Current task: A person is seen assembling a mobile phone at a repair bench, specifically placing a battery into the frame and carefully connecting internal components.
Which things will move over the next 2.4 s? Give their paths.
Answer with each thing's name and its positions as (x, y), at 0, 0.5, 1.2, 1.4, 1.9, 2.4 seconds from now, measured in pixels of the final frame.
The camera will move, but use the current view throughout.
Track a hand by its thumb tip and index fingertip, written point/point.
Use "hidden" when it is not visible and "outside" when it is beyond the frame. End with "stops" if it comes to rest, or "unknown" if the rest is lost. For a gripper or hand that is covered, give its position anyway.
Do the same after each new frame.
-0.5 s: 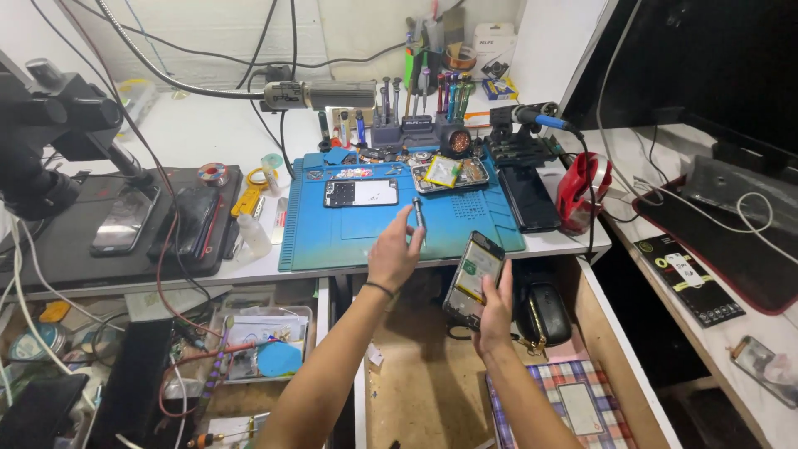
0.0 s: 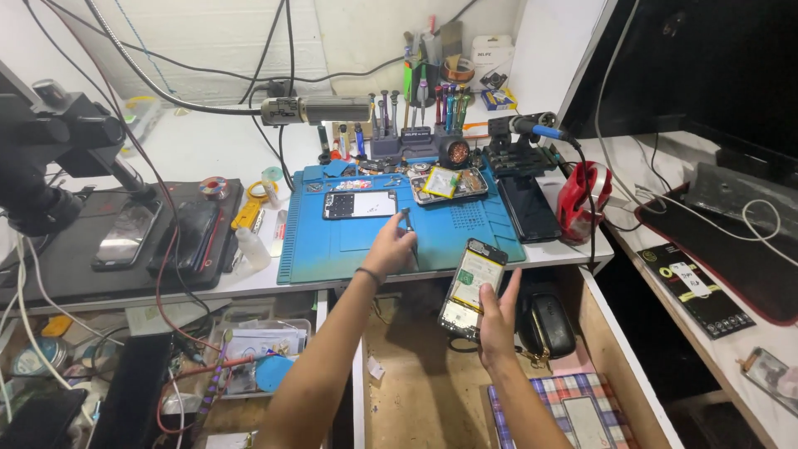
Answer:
opened phone with exposed battery: (473, 288) (459, 287) (417, 256) stops
small dark precision screwdriver: (408, 227) (325, 274) (318, 270) (319, 272) (305, 263) (334, 207)
left hand: (417, 237)/(408, 214) (331, 284)/(340, 270) (321, 282)/(329, 262) (320, 282)/(333, 267) (313, 262)/(273, 242) (335, 204)/(322, 204)
right hand: (483, 282)/(521, 265) (464, 277)/(464, 260) (417, 239)/(393, 235) (408, 244)/(405, 197) (406, 335)/(417, 285) (401, 346)/(390, 313)

